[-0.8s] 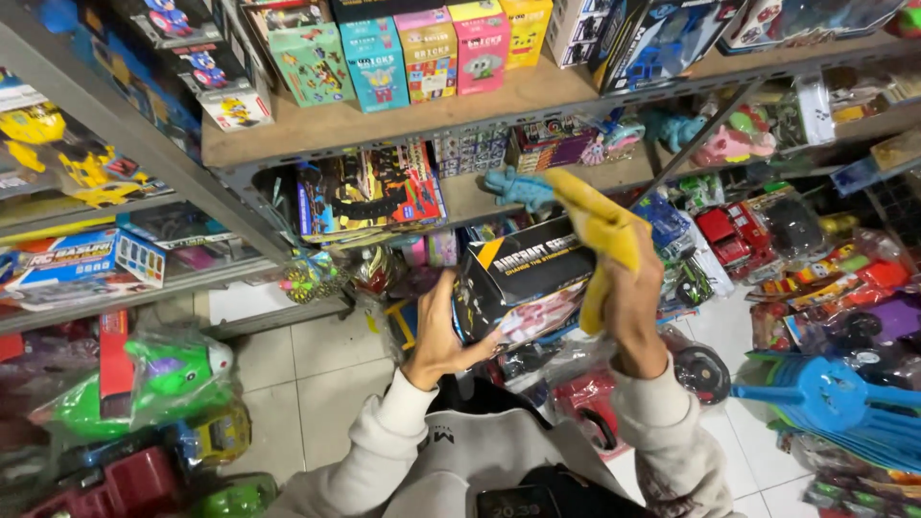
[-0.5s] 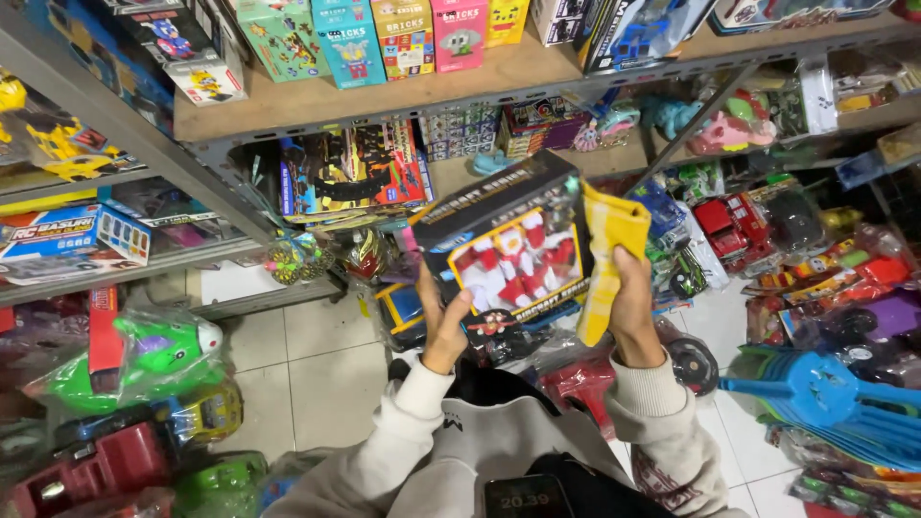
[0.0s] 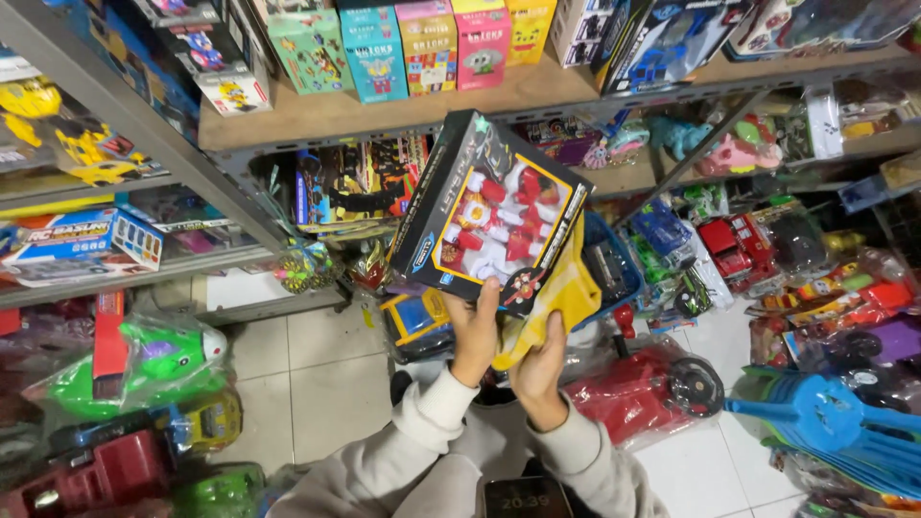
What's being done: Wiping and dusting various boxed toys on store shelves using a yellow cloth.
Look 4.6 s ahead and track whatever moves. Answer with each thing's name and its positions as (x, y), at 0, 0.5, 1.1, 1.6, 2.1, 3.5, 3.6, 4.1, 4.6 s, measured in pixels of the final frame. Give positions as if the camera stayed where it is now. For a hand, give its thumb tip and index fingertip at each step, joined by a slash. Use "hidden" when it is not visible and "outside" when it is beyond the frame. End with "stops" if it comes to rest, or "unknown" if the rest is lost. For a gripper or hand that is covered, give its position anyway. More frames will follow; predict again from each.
black Aircraft Series robot toy box: (489, 213) (402, 285) (347, 288) (357, 302) (382, 298) (399, 270) (402, 263) (425, 213) (494, 201)
yellow cloth: (558, 299) (423, 215) (384, 211) (407, 237) (478, 274) (503, 267) (493, 282) (500, 244) (565, 144)
left hand: (490, 285)/(470, 266) (432, 314)/(384, 254) (363, 320)/(335, 263) (371, 338)/(347, 261) (335, 323)/(354, 279) (377, 325)/(388, 301) (380, 316)/(392, 293) (425, 286)/(381, 234) (499, 262)/(450, 214)
right hand: (567, 311)/(554, 281) (422, 284)/(423, 222) (341, 276)/(328, 219) (357, 292)/(355, 237) (464, 300)/(467, 270) (478, 294)/(466, 273) (470, 300)/(456, 275) (477, 282)/(493, 254) (537, 201)/(560, 145)

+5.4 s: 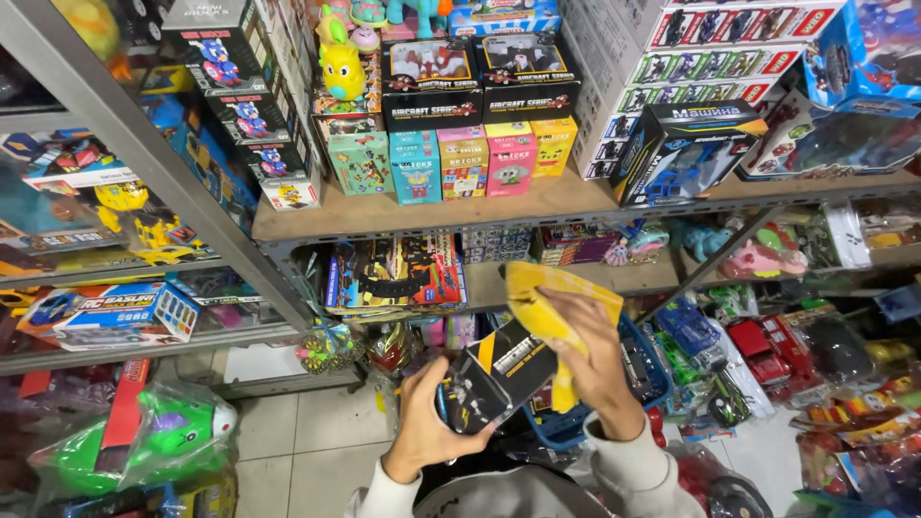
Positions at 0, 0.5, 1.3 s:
black Aircraft Series robot toy box: (498, 374) (478, 361) (458, 359)
yellow cloth: (558, 309) (572, 374) (525, 395)
left hand: (493, 420)/(461, 371) (431, 392)/(431, 348) (453, 399)/(394, 320)
right hand: (556, 342)/(540, 306) (577, 384)/(557, 360) (525, 417)/(518, 368)

